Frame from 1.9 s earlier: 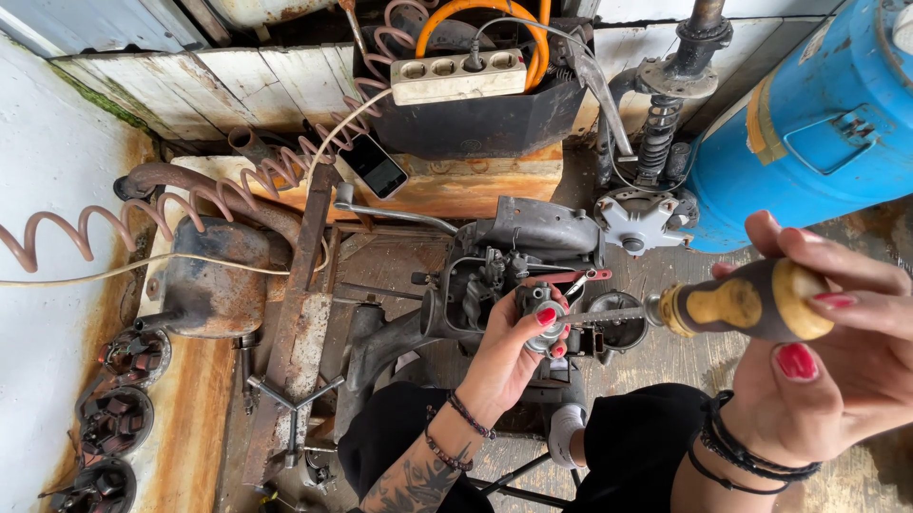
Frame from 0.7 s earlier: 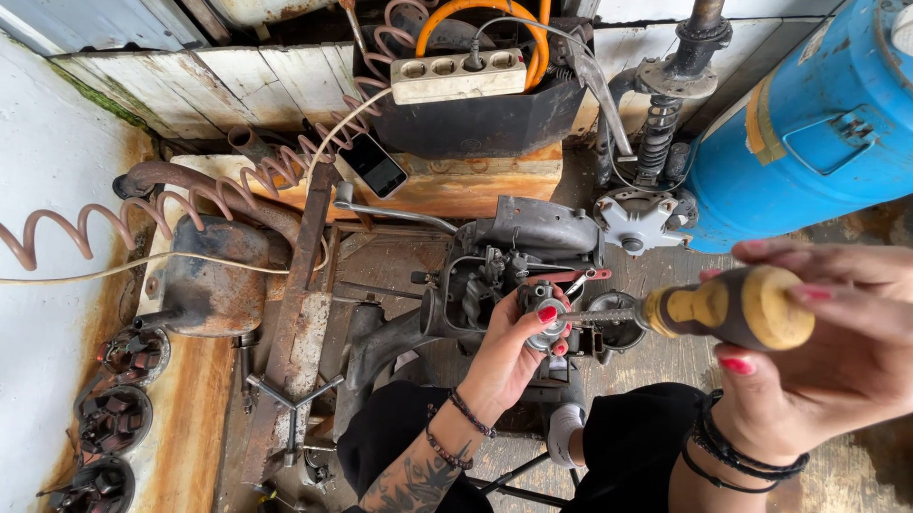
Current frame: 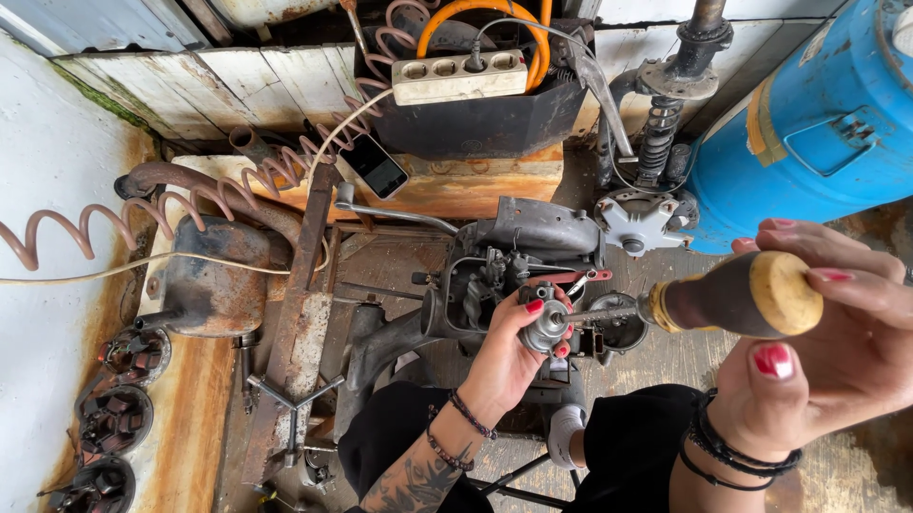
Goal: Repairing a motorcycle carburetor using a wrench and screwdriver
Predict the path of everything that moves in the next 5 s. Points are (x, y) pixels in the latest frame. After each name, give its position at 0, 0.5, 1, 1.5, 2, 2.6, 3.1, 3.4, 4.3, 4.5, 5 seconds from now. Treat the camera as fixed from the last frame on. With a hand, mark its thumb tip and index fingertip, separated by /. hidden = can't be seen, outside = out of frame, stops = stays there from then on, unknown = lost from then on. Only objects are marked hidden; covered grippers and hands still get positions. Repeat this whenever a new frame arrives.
right hand: (771, 351)/(816, 278) (781, 338)/(826, 276) (782, 339)/(826, 275) (774, 346)/(819, 281) (765, 351)/(817, 277) (750, 351)/(813, 274) (741, 351)/(805, 297) (758, 364)/(813, 287) (764, 347)/(815, 269) (750, 337)/(815, 276) (777, 336)/(817, 287)

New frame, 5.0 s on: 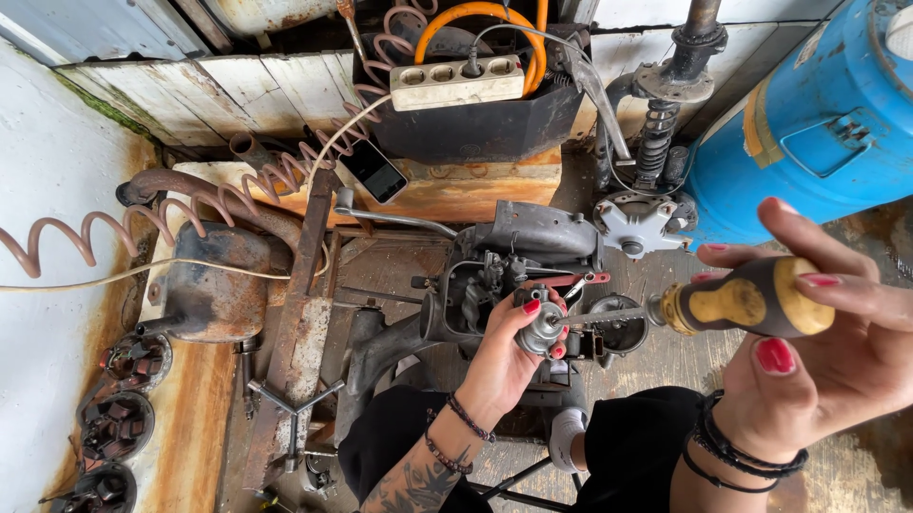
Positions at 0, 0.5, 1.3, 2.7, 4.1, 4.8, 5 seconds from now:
yellow and black screwdriver: (699, 306) (706, 311) (594, 317) (719, 326) (648, 348) (611, 323) (617, 326)
grey metal carburetor part: (539, 322) (538, 320) (517, 308) (554, 329) (536, 314) stops
left hand: (541, 305)/(558, 294) (552, 317)/(555, 295) (534, 317)/(531, 292) (553, 320)/(563, 318) (538, 317)/(541, 297) (554, 315)/(550, 291) (557, 319)/(555, 295)
right hand: (770, 335)/(809, 287) (792, 333)/(802, 321) (536, 336)/(545, 309) (688, 318)/(689, 316) (586, 368)/(586, 303) (545, 336)/(555, 298) (552, 341)/(564, 302)

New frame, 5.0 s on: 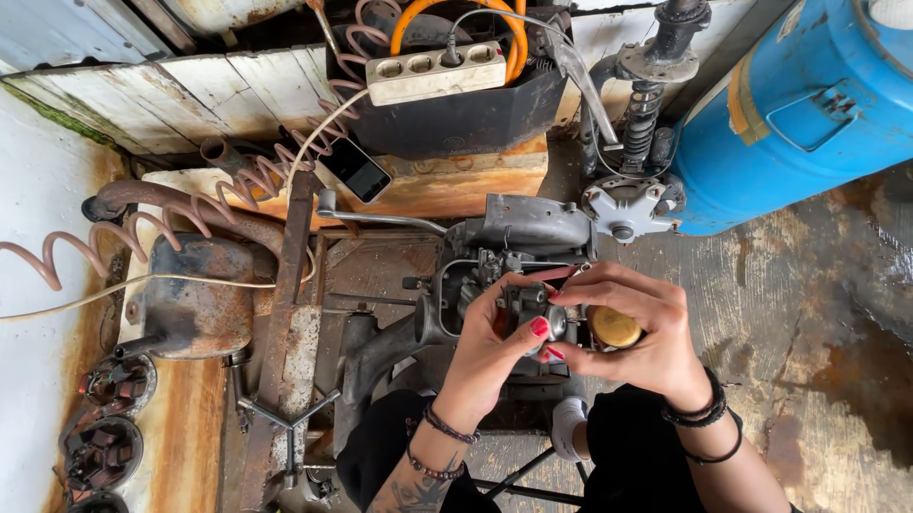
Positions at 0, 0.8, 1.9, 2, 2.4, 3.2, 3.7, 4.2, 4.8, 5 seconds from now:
yellow and black screwdriver: (612, 325) (620, 294) (581, 309) (584, 288) (632, 261) (576, 298) (566, 292) stops
grey metal carburetor part: (531, 313) (505, 323) (510, 317) (490, 305) (423, 297) (427, 302) (425, 306) (435, 305) (474, 332) (501, 344)
round metal carburetor cap: (559, 318) (572, 287) (520, 320) (494, 302) (426, 289) (430, 296) (430, 296) (438, 297) (484, 332) (527, 363)
pink toothbrush: (553, 274) (553, 274) (553, 274) (553, 274) (553, 274) (553, 274) (553, 274) (564, 262) (712, 234) (732, 260)
left hand: (550, 319)/(547, 294) (511, 332)/(539, 298) (491, 314)/(519, 264) (467, 302)/(500, 258) (391, 297)/(424, 254) (396, 298)/(438, 258) (393, 299)/(434, 262) (404, 297)/(444, 263) (464, 347)/(484, 294) (512, 375)/(519, 314)
right hand: (546, 344)/(556, 303) (579, 312)/(568, 266) (547, 339)/(530, 295) (583, 309)/(554, 271) (668, 264)/(673, 224) (604, 280)/(600, 274) (609, 262)/(605, 250) (596, 250)/(593, 247) (801, 189)/(764, 183) (858, 184)/(794, 196)

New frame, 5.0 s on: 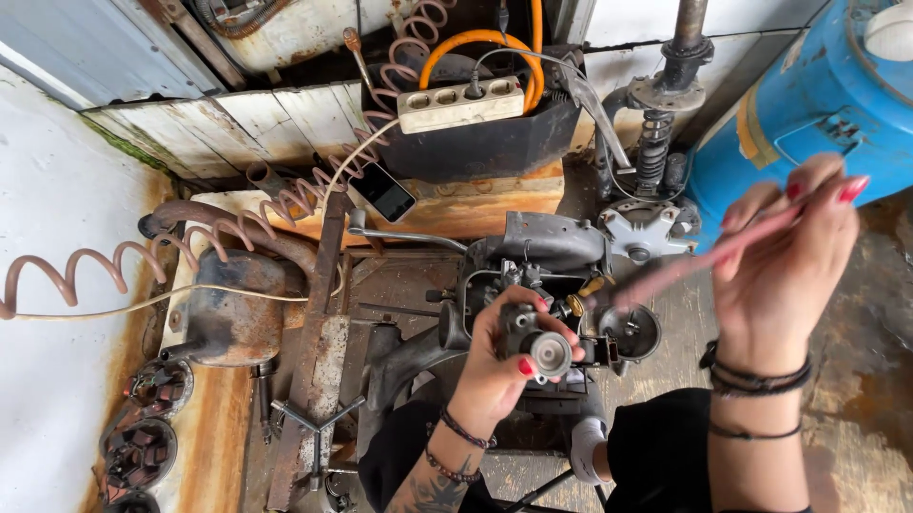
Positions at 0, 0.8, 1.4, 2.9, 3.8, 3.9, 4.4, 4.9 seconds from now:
grey metal carburetor part: (525, 336) (555, 317) (529, 305) (515, 305) (519, 303) (521, 303) (526, 306) (529, 305)
round metal carburetor cap: (549, 353) (581, 334) (549, 316) (547, 318) (549, 313) (552, 314) (556, 316) (559, 316)
pink toothbrush: (730, 248) (694, 260) (706, 246) (614, 308) (613, 327) (623, 323) stops
left hand: (535, 362)/(541, 311) (568, 346)/(563, 295) (536, 323)/(537, 280) (540, 335)/(521, 281) (550, 329)/(527, 279) (547, 330)/(528, 279) (553, 333)/(536, 282) (555, 331)/(540, 279)
right hand: (843, 184)/(791, 198) (719, 237)/(722, 244) (738, 254)/(727, 265) (619, 343)/(593, 324) (618, 354)/(581, 320) (632, 353)/(594, 319) (628, 348)/(585, 318) (632, 351)/(581, 320)

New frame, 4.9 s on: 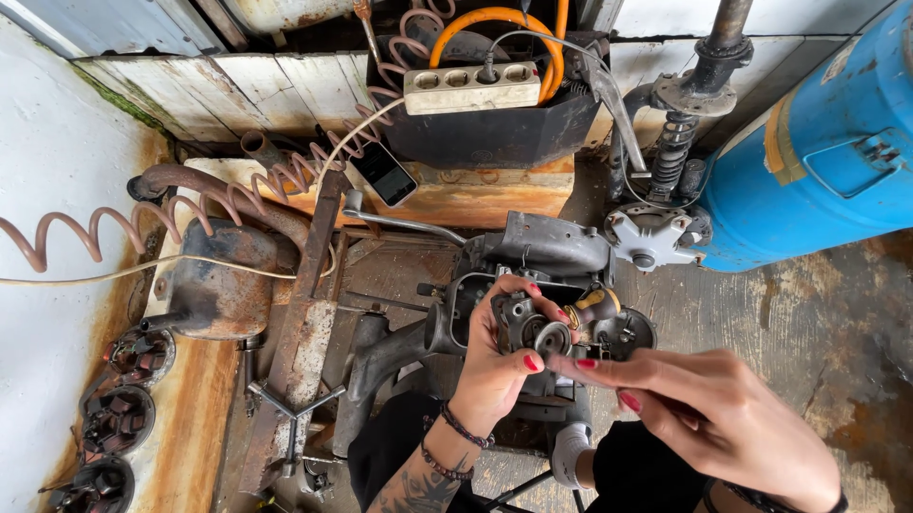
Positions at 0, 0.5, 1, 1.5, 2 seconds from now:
grey metal carburetor part: (521, 325) (528, 330) (528, 331) (526, 330) (538, 335)
round metal carburetor cap: (552, 341) (559, 350) (561, 352) (560, 352) (571, 352)
pink toothbrush: (628, 379) (638, 372) (646, 373) (646, 373) (639, 385)
left hand: (545, 358)/(535, 296) (550, 366)/(543, 303) (553, 367)/(543, 304) (551, 365)/(543, 304) (566, 371)/(552, 308)
right hand: (627, 391)/(575, 353) (635, 390)/(590, 348) stops

